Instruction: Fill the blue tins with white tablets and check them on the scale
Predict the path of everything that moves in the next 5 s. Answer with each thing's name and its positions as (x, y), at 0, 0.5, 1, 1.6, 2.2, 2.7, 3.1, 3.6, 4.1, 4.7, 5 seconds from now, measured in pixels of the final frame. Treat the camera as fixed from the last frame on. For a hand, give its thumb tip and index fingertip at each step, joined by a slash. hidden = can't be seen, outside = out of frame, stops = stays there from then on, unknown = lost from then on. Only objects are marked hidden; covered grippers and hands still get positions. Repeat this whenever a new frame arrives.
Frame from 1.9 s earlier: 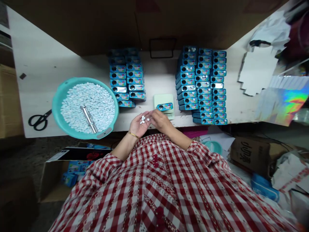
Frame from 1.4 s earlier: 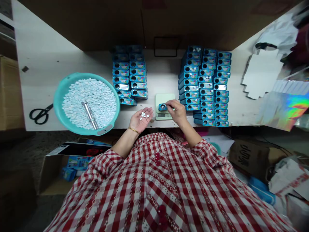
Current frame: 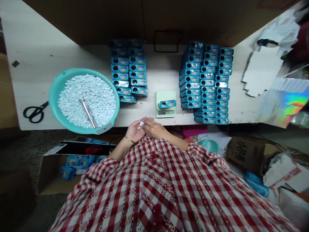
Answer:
blue tin: (168, 104) (165, 105) (141, 97) stops
blue tin: (192, 105) (192, 105) (192, 105) (174, 107) (166, 105) stops
handful of white tablets: (141, 124) (139, 126) (130, 124) (136, 119) (141, 126) (141, 124) (144, 124) (146, 118) hidden hidden hidden
left hand: (142, 121)/(147, 116) (139, 122)/(141, 120) (130, 120)/(131, 118) (135, 115)/(137, 114) (140, 120)/(147, 118) (140, 119)/(145, 118) (144, 119)/(147, 118) (147, 114)/(150, 112) (140, 121)/(150, 120) (114, 110)/(113, 107) (109, 111)/(102, 105)
right hand: (145, 129)/(142, 128) (166, 110)/(164, 102) (150, 103)/(147, 96) (178, 109)/(176, 109) (145, 129)/(140, 126) (142, 126)/(140, 125) (145, 126)/(143, 124) (162, 108)/(159, 108) (145, 132)/(143, 132) (169, 108)/(165, 106) (165, 105)/(161, 104)

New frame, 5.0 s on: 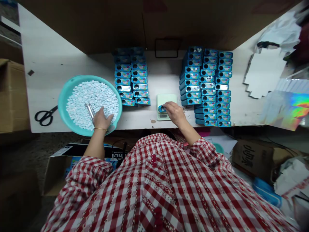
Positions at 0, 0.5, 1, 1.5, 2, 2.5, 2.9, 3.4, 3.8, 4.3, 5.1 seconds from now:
blue tin: (165, 109) (165, 109) (166, 109) (156, 57) (153, 56) stops
blue tin: (192, 101) (192, 101) (192, 101) (191, 101) (190, 101) (171, 102) stops
handful of white tablets: hidden (97, 117) (96, 115) (91, 122) (102, 112) (114, 112) (137, 122) (139, 129) (147, 118) (161, 104) (160, 103)
left hand: (112, 115)/(105, 108) (96, 111)/(94, 112) (91, 110)/(93, 112) (89, 118)/(88, 118) (101, 107)/(100, 108) (113, 107)/(114, 107) (135, 118)/(138, 114) (139, 123)/(145, 120) (148, 112)/(153, 109) (163, 102)/(162, 99) (161, 100)/(162, 94)
right hand: (166, 108)/(162, 107) (186, 110)/(182, 109) (170, 110)/(167, 101) (162, 60)/(160, 53) (189, 95)/(188, 92) (177, 105)/(174, 106) (147, 122)/(144, 118) (142, 131)/(141, 131) (151, 118)/(147, 115) (167, 103)/(164, 101) (163, 102)/(159, 99)

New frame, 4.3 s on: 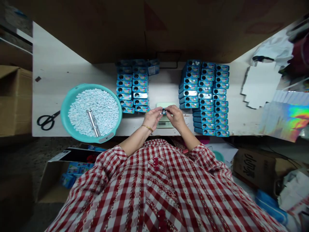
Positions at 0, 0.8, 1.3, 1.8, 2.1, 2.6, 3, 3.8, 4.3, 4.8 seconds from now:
handful of white tablets: (160, 113) (158, 113) (157, 113) (144, 122) (143, 137) (142, 139) (140, 133) hidden hidden hidden
left hand: (161, 111)/(161, 108) (159, 110)/(160, 104) (159, 108)/(158, 103) (144, 114)/(147, 115) (141, 129)/(147, 126) (142, 131)/(146, 131) (140, 129)/(141, 126) (164, 114)/(167, 114) (115, 112)/(110, 107) (90, 113)/(93, 114)
right hand: (166, 112)/(163, 110) (161, 112)/(157, 108) (164, 112)/(161, 111) (169, 119)/(166, 118) (144, 138)/(141, 138) (146, 136)/(143, 135) (171, 116)/(172, 105) (178, 119)/(175, 114) (180, 124)/(178, 121) (171, 127)/(168, 125)

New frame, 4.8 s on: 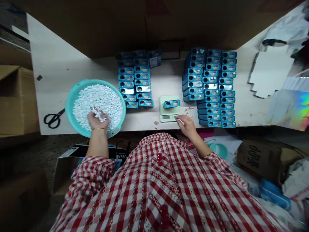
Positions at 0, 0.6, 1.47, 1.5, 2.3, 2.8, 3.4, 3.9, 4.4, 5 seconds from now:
blue tin: (171, 104) (171, 104) (171, 104) (171, 104) (171, 104) (171, 104) (171, 104) (171, 104) (156, 67) (157, 67)
handful of white tablets: (99, 115) (102, 118) (153, 108) (153, 108) (146, 125) (143, 128) (146, 127) (140, 126) (133, 127) (142, 122)
left hand: (94, 110)/(98, 110) (94, 111)/(96, 111) (150, 102)/(154, 101) (151, 102)/(155, 101) (147, 119)/(149, 119) (145, 122)/(149, 119) (148, 122)/(150, 121) (142, 121)/(144, 119) (134, 121)/(135, 119) (144, 118)/(145, 116)
right hand: (177, 120)/(174, 118) (125, 132)/(121, 129) (153, 116)/(150, 114) (154, 116)/(151, 114) (150, 123)/(146, 117) (150, 121)/(149, 117) (187, 107)/(183, 103) (175, 109)/(172, 99) (161, 69)/(158, 61) (195, 101)/(193, 102)

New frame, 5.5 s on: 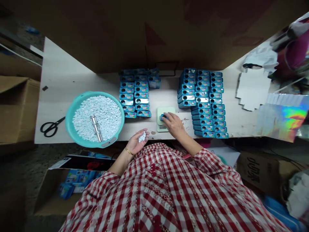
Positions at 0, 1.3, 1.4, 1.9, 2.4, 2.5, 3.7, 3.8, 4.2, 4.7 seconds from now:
handful of white tablets: (142, 137) (145, 140) (145, 139) (149, 134) (147, 140) (148, 137) (143, 132) (144, 133) (144, 142) (150, 133)
left hand: (145, 133)/(147, 130) (145, 135)/(148, 134) (145, 134)/(148, 132) (150, 131)/(153, 127) (150, 136)/(153, 131) (151, 133)/(154, 128) (145, 129)/(148, 123) (146, 130)/(149, 124) (146, 134)/(151, 133) (152, 129)/(155, 125)
right hand: (162, 124)/(159, 119) (171, 122)/(168, 119) (175, 118)/(172, 116) (158, 128)/(154, 123) (151, 138)/(148, 136) (153, 135)/(150, 134) (170, 116)/(166, 114) (170, 119)/(166, 118) (148, 142)/(143, 141) (156, 128)/(155, 129)

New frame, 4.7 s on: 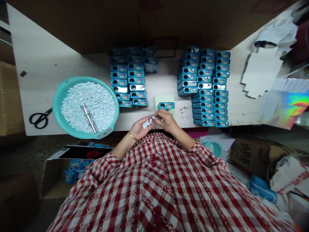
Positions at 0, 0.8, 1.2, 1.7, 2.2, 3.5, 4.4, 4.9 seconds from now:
blue tin: (166, 106) (166, 106) (166, 106) (166, 106) (166, 106) (152, 72) stops
blue tin: (188, 90) (188, 90) (188, 90) (188, 90) (188, 90) (163, 106) (165, 107) (165, 107)
handful of white tablets: (147, 123) (145, 119) (143, 118) (125, 126) (133, 124) (138, 127) (141, 127) (157, 108)
left hand: (149, 118)/(153, 115) (146, 112)/(151, 110) (145, 113)/(148, 110) (126, 123)/(128, 118) (135, 121)/(136, 117) (140, 123)/(142, 119) (143, 121)/(146, 118) (162, 107)/(163, 104)
right hand: (154, 118)/(153, 119) (163, 106)/(163, 105) (164, 105)/(163, 104) (170, 112)/(171, 98) (170, 110)/(169, 101) (168, 107)/(165, 109) (143, 129)/(140, 124) (162, 108)/(160, 106)

